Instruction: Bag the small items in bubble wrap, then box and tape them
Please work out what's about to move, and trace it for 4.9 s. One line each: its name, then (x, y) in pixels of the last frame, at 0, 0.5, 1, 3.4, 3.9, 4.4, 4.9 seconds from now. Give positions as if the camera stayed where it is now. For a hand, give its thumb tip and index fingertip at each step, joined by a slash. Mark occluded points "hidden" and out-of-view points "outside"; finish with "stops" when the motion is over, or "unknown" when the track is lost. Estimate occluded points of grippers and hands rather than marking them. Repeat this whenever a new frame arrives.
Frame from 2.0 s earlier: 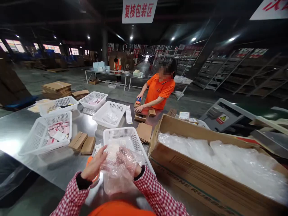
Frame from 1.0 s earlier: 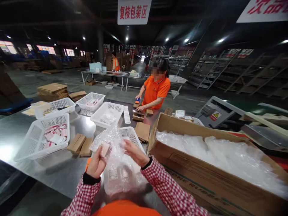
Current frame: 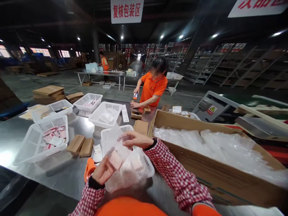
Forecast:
clear bubble wrap bag: (116, 147) (114, 151) (109, 149) (139, 166) (139, 166) (139, 166) hidden
clear bubble wrap bag: hidden hidden hidden hidden hidden (218, 123) (127, 161)
small flat beige packet: (116, 160) (117, 157) (109, 149) (137, 165) (137, 165) (137, 165) hidden
left hand: (110, 153)/(112, 147) (110, 147)/(112, 145) unknown
right hand: (122, 144)/(119, 142) (118, 151)/(114, 149) (123, 155)/(119, 154) (242, 150)/(244, 147) unknown

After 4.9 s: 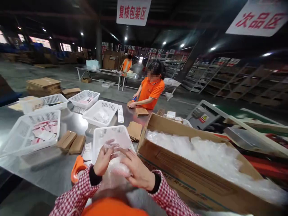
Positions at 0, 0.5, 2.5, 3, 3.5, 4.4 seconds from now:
clear bubble wrap bag: (116, 161) (115, 160) hidden (119, 165) (117, 166) (112, 146)
small flat beige packet: hidden hidden hidden hidden (108, 169) (109, 160)
left hand: (114, 144)/(114, 141) (111, 157)/(111, 155) (114, 152)/(115, 142) (109, 153)/(110, 157) (108, 155)/(111, 151) (96, 148)/(104, 148)
right hand: (124, 175)/(119, 163) (114, 168)/(115, 157) unknown

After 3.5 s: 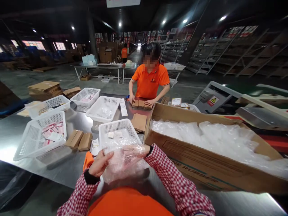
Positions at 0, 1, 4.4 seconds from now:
clear bubble wrap bag: (124, 160) (117, 140) (124, 157)
small flat beige packet: (116, 162) (115, 154) (125, 158)
left hand: (114, 150)/(116, 146) (101, 145)/(109, 144) unknown

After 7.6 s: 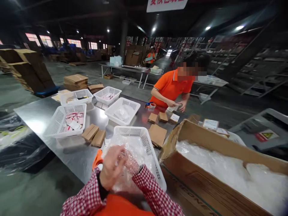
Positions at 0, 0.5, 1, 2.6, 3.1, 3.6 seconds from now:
clear bubble wrap bag: (126, 159) (122, 170) (121, 173) (129, 156) (125, 159) (133, 176)
small flat beige packet: hidden (115, 156) hidden (121, 157) (122, 163) (120, 182)
left hand: (123, 155)/(122, 145) (120, 168)/(120, 155) (115, 162)/(118, 157) (126, 157)/(126, 153) (120, 158)/(119, 155) (123, 173)/(123, 170)
right hand: (117, 154)/(113, 155) (118, 156)/(117, 156) (113, 164)/(114, 162) (128, 158)/(125, 155) (128, 159)/(126, 153) (150, 151)/(146, 140)

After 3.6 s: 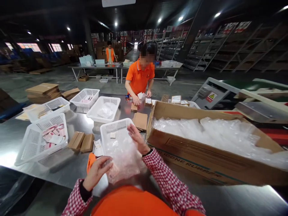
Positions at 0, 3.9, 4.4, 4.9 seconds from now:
clear bubble wrap bag: hidden (214, 106) (168, 156) (137, 149)
right hand: (130, 136)/(126, 127) (226, 114)/(222, 112) (190, 153)/(171, 152) (158, 150)/(148, 143)

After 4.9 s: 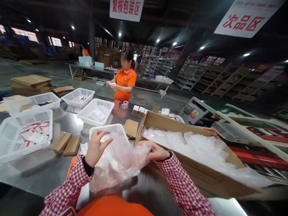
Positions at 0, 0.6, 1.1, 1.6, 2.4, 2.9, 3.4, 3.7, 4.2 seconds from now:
clear bubble wrap bag: (126, 156) (116, 172) (116, 164) (109, 173) (110, 156) (117, 162) (114, 173) (102, 157) (107, 163)
small flat beige packet: hidden hidden hidden hidden hidden hidden hidden (91, 170) (98, 172)
left hand: (113, 140)/(110, 137) (114, 150)/(112, 151) (110, 149)/(113, 148) (112, 156)/(114, 153) (123, 169)/(124, 166) (107, 168)/(110, 151) (107, 170)/(111, 161) (91, 161)/(95, 155) (94, 160)/(97, 162)
right hand: (146, 159)/(137, 150) (125, 176)/(119, 166) (122, 165)/(113, 154) (106, 168)/(104, 163) unknown

